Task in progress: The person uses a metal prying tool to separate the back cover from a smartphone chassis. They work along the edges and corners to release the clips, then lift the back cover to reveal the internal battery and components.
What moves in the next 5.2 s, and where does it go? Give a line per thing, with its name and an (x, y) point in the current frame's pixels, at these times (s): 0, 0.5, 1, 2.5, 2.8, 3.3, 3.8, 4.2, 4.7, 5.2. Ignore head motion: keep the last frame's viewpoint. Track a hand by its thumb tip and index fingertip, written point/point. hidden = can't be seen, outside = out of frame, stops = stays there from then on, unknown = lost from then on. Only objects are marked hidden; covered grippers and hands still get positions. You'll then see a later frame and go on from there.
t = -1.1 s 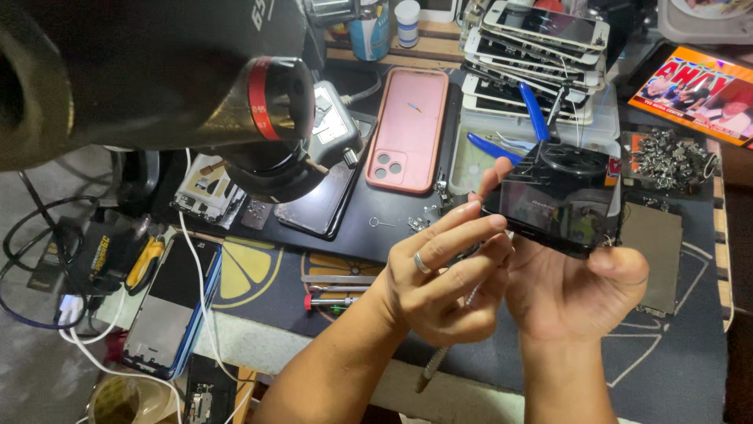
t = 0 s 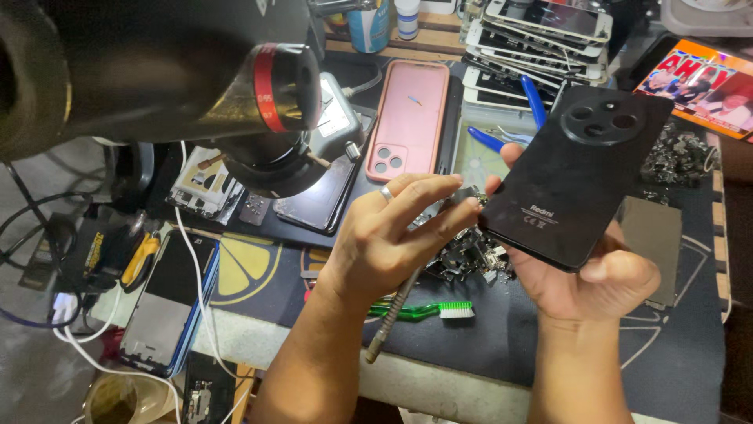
smartphone chassis with battery: (576, 177) (572, 180) (568, 181) (619, 188) (629, 187) (709, 172) (704, 172) (672, 168) (659, 170) (635, 164)
black phone back cover: (576, 174) (570, 178) (568, 178) (447, 138) (452, 135) (453, 214) (390, 167) (394, 136) (413, 139) (413, 139)
metal prying tool: (406, 286) (424, 294) (423, 291) (401, 264) (407, 266) (311, 352) (315, 302) (338, 249) (346, 240) (400, 330)
left hand: (457, 225)/(478, 204) (469, 216)/(482, 200) (465, 217)/(477, 199) (413, 165)/(413, 164) (417, 172)/(420, 168) (361, 265)/(360, 261) (358, 240)/(354, 241) (380, 187)/(374, 190) (408, 207)/(410, 202) (498, 300)/(505, 292)
right hand: (601, 276)/(561, 140) (603, 271)/(549, 148) (596, 273)/(538, 156) (668, 315)/(614, 155) (674, 315)/(616, 142) (730, 284)/(677, 144) (710, 280)/(674, 150) (669, 273)/(654, 136) (645, 269)/(640, 138) (653, 259)/(608, 140)

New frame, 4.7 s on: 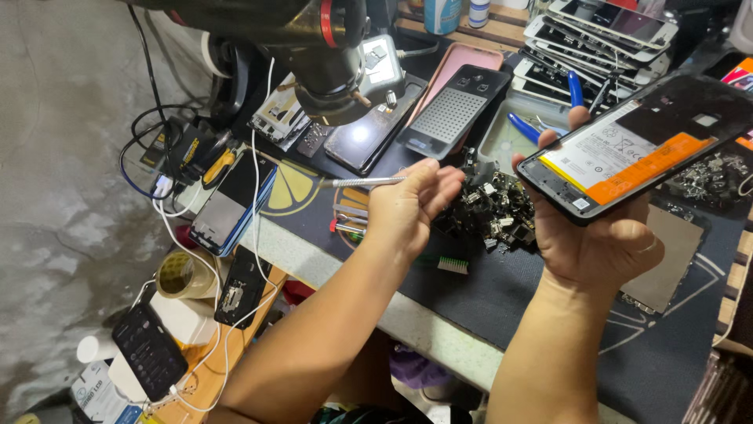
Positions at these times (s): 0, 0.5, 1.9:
smartphone chassis with battery: (635, 147) (617, 140) (567, 128)
metal prying tool: (374, 181) (388, 234) (442, 237)
left hand: (431, 165)/(436, 163) (470, 229)/(480, 228) (510, 190)/(521, 176)
right hand: (603, 232)/(629, 120) (608, 220)/(603, 119) (541, 205)/(555, 112)

